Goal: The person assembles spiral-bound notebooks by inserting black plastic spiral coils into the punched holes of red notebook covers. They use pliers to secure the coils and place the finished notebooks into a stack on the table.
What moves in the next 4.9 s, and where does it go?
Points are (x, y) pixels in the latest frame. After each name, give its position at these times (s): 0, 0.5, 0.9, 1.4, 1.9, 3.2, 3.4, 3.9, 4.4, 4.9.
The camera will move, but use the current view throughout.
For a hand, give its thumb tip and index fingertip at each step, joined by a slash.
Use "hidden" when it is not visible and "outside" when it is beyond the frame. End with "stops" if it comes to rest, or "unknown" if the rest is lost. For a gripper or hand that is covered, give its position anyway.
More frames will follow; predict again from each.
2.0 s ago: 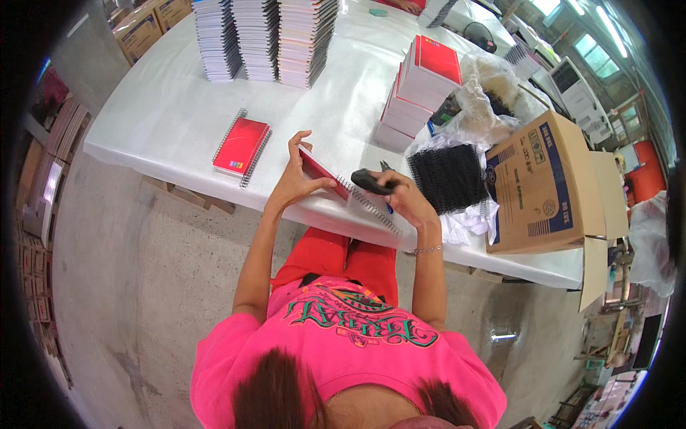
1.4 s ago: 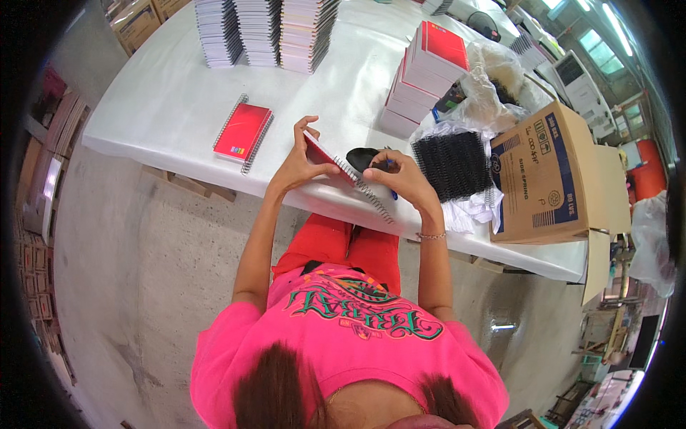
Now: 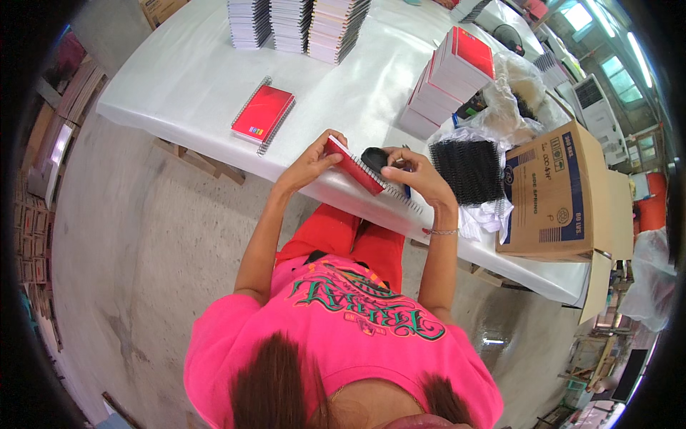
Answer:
red notebook: (355, 166) (354, 170) (354, 168) (356, 171) (354, 170) (364, 157) (365, 159) (370, 157) (372, 158) (301, 105)
black rounded coil-spinning pad: (377, 160) (376, 154) (379, 144) (357, 151) (365, 144) (370, 138) stops
blue-handled pliers: (406, 177) (406, 177) (406, 177) (406, 177) (406, 177) (417, 165) (374, 168) (346, 176) (359, 185) (410, 159)
black spiral coil: (381, 181) (375, 185) (368, 177) (387, 184) (366, 173) (372, 142) (371, 145) (373, 144) (372, 144) (300, 81)
left hand: (342, 159)/(343, 147) (345, 160)/(343, 148) (344, 164)/(344, 147) (344, 166)/(353, 134) (342, 155)/(348, 130) (341, 147)/(338, 143) (344, 151)/(342, 145) (341, 155)/(348, 143) (342, 158)/(348, 147) (272, 105)/(273, 91)
right hand: (388, 168)/(392, 166) (380, 169)/(385, 167) (375, 164)/(385, 160) (359, 171)/(371, 161) (366, 157)/(371, 159) (403, 173)/(424, 150) (361, 188)/(381, 154) (342, 196)/(358, 163) (373, 174)/(346, 175) (401, 170)/(414, 150)

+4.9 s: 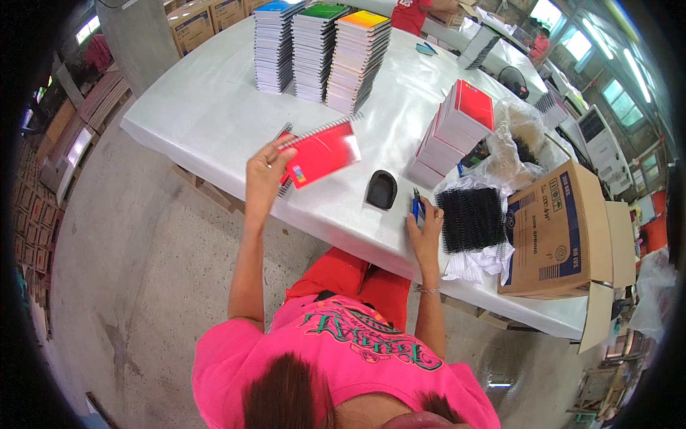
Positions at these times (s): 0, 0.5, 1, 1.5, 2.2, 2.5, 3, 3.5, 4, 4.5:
red notebook: (320, 153) (261, 140) (286, 160) (288, 160) (287, 159) (282, 158) (286, 158) stops
black spiral coil: (320, 130) (274, 130) (297, 169) stops
left hand: (294, 150)/(295, 137) (259, 107)/(279, 98) (309, 135)/(320, 142) (304, 145)/(303, 132) (303, 136)/(303, 129) (275, 136)/(275, 125) (264, 189)/(287, 141) (267, 184)/(296, 142) (271, 189)/(287, 145) (286, 144)/(277, 128)
right hand: (409, 217)/(422, 198) (405, 216)/(417, 200) (408, 216)/(419, 200) (407, 216)/(417, 201) (407, 217)/(418, 201) (382, 177)/(384, 165) (314, 129)/(317, 139) (306, 136)/(311, 144) (302, 138)/(308, 129) (304, 155)/(315, 140)

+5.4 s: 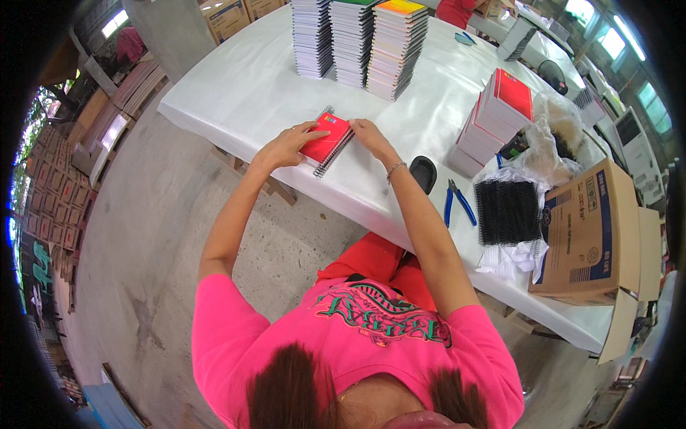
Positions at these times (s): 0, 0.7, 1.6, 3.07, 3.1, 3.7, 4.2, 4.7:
left hand: (299, 162)/(329, 131) (354, 142)/(334, 100) (334, 164)/(317, 108) (352, 136)/(332, 114) (353, 136)/(332, 114) (345, 166)/(318, 117) (334, 165)/(317, 113) (313, 122)/(284, 107)
right hand: (349, 120)/(346, 124) (359, 159)/(352, 153) (357, 157)/(349, 154) (361, 154)/(355, 151) (362, 154)/(355, 151) (360, 153)/(354, 150) (360, 154)/(353, 150) (397, 148)/(391, 142)

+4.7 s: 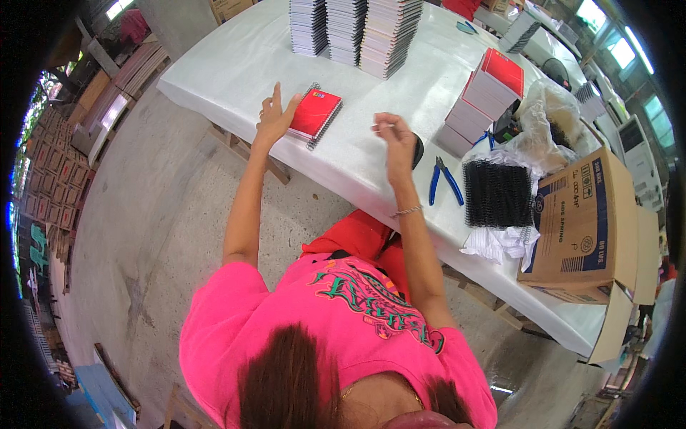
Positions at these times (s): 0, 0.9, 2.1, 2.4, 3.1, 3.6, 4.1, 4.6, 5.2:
red notebook: (503, 72) (503, 72) (396, 183) (385, 175) (385, 182) (387, 179) (390, 181) (393, 180) (399, 182)
black spiral coil: hidden hidden hidden hidden hidden (532, 205) (437, 198) stops
left hand: (300, 98)/(275, 84) (290, 136)/(279, 106) (384, 179)/(407, 169) (384, 178)/(396, 166) (414, 200)/(402, 178) (417, 195)/(408, 177) (419, 198)/(408, 180) (417, 192)/(410, 178) (403, 178)/(406, 164)
right hand: (381, 124)/(376, 117) (543, 108)/(542, 103) (461, 189)/(470, 179) (520, 222)/(531, 215) (523, 232)/(529, 233) (530, 221)/(531, 215) (437, 199)/(444, 192) (430, 197)/(434, 192) (427, 189)/(432, 185)

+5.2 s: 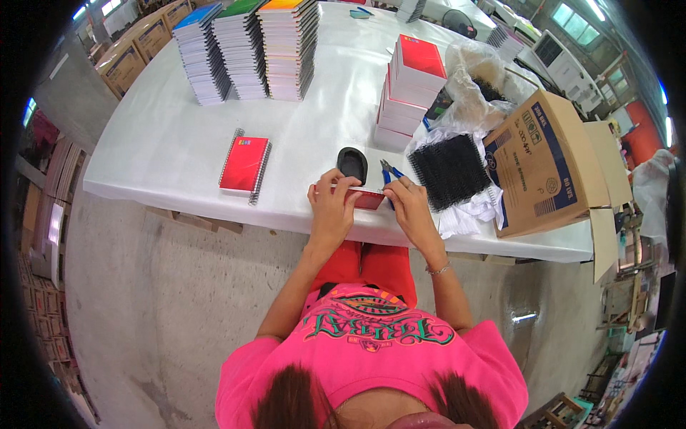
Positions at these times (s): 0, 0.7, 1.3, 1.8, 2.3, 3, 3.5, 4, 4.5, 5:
red notebook: (353, 197) (324, 190) (306, 188) (321, 191) (324, 194) (328, 193) (330, 192) (333, 194) (337, 194) (339, 196)
black rounded coil-spinning pad: (352, 165) (353, 167) (351, 169) (369, 186) (362, 193) (367, 189) (363, 192) (361, 184) (358, 173) (351, 173)
black spiral coil: (394, 197) (384, 202) (368, 200) (381, 207) (375, 217) (374, 208) (363, 207) (355, 201) (353, 200) (349, 195)
left hand: (357, 196)/(355, 182) (326, 192)/(313, 178) (306, 188)/(292, 174) (321, 192)/(308, 177) (324, 196)/(310, 179) (328, 196)/(314, 175) (335, 197)/(310, 160) (338, 201)/(314, 160) (340, 201)/(319, 162) (343, 202)/(321, 161)
right hand: (384, 197)/(387, 191) (371, 186)/(366, 169) (353, 189)/(361, 174) (395, 193)/(386, 192) (372, 208)/(378, 201) (382, 192)/(380, 190) (371, 196)/(375, 196) (378, 184)/(378, 187) (372, 173)/(372, 177) (361, 175)/(364, 179)

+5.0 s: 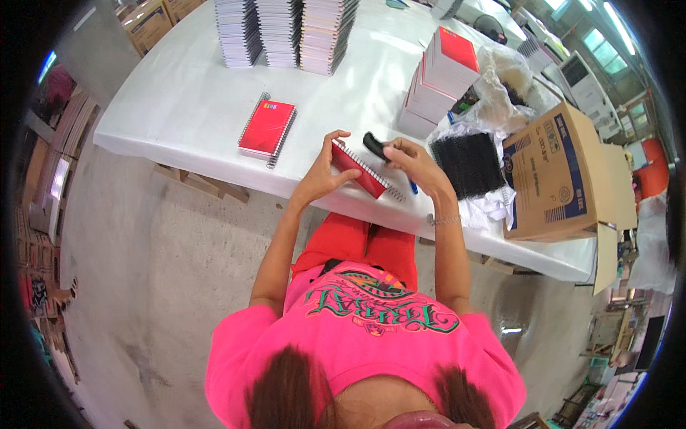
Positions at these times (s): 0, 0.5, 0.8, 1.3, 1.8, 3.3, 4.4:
red notebook: (358, 169) (358, 167) (374, 158) (374, 157) (366, 158) (339, 136) (266, 123)
blue-handled pliers: (413, 177) (413, 177) (413, 177) (418, 159) (358, 175) (415, 164) (413, 157)
black spiral coil: (369, 169) (365, 164) (377, 151) (376, 152) (375, 151) (337, 112) (249, 115)
left hand: (361, 176)/(345, 133) (360, 176)/(346, 134) (357, 156)/(351, 141) (352, 156)/(347, 147) (343, 154)/(346, 145) (307, 136)/(304, 123) (241, 128)/(237, 132)
right hand: (384, 151)/(385, 157) (374, 159)/(379, 158) (388, 142)/(395, 133) (411, 163)/(427, 145) (355, 188)/(368, 158) (405, 174)/(410, 155) (405, 162)/(413, 148)

